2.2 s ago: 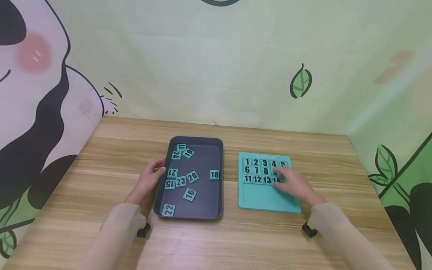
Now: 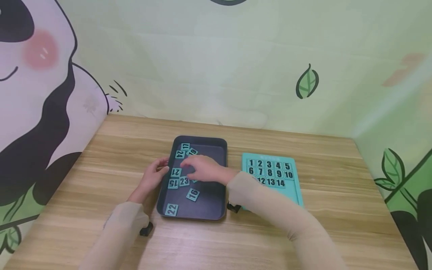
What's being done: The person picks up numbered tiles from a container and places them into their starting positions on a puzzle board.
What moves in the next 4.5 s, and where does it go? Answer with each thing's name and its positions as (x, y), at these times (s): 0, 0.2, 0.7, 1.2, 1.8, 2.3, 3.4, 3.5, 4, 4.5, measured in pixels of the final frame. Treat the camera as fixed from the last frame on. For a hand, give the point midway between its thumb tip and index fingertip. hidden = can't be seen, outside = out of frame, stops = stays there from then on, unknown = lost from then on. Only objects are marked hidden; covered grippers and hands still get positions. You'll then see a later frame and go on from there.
teal number tile 15: (173, 183) (173, 183) (173, 184) (172, 188) (172, 198) (171, 198) (180, 188) (183, 187) (209, 179) (242, 176)
right hand: (184, 169) (178, 172) (173, 179) (174, 182) (177, 191) (173, 190) (182, 184) (184, 183) (208, 174) (239, 173)

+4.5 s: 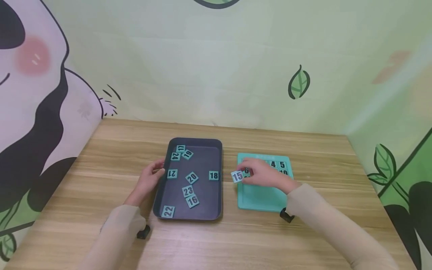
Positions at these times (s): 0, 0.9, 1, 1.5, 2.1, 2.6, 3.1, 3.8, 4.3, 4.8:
teal number tile 15: (237, 176) (283, 178) (285, 179) stops
right hand: (234, 173) (277, 174) (279, 175) (279, 177) (275, 172) (257, 167) (231, 168) (203, 183) (194, 194) (192, 197)

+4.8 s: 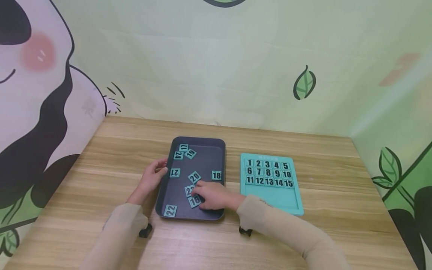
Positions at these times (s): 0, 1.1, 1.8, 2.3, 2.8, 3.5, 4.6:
teal number tile 16: (194, 201) (193, 205) (193, 200) (221, 176) (248, 176) (251, 187) (250, 189)
right hand: (194, 196) (192, 198) (196, 192) (221, 173) (245, 173) (248, 183) (245, 184)

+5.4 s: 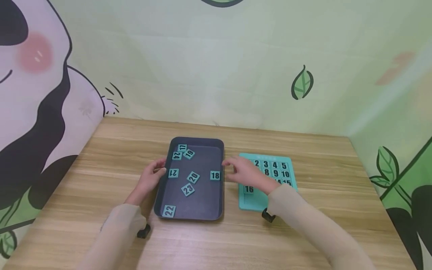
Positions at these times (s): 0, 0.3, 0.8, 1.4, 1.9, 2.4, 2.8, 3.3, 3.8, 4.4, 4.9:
teal number tile 17: (182, 148) (182, 148) (182, 148) (182, 148) (180, 149) (182, 157) (183, 157) (181, 161) (182, 163) (186, 156) (208, 159)
right hand: (220, 167) (205, 159) (187, 148) (182, 150) (182, 153) (184, 154) (183, 153) (182, 157) (184, 159) (188, 152) (208, 158)

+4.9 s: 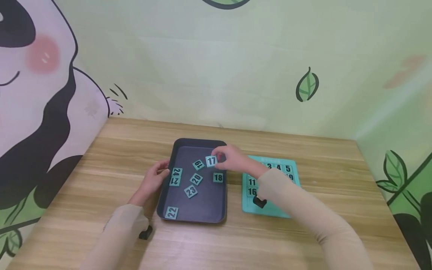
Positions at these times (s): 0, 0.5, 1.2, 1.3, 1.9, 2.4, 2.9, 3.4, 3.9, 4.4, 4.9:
teal number tile 17: (211, 160) (239, 170) (260, 187) (261, 188) (262, 194) stops
right hand: (211, 159) (236, 168) (256, 184) (256, 185) (258, 189) (255, 187) (240, 170) (217, 170) (214, 173) (214, 173) (218, 169)

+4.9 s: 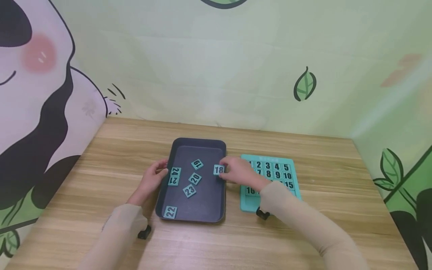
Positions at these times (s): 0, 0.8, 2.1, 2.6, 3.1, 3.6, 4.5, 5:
teal number tile 18: (219, 170) (258, 172) (271, 192) stops
right hand: (217, 168) (253, 169) (264, 188) (256, 179) (234, 165) (210, 161) (197, 164) (197, 166)

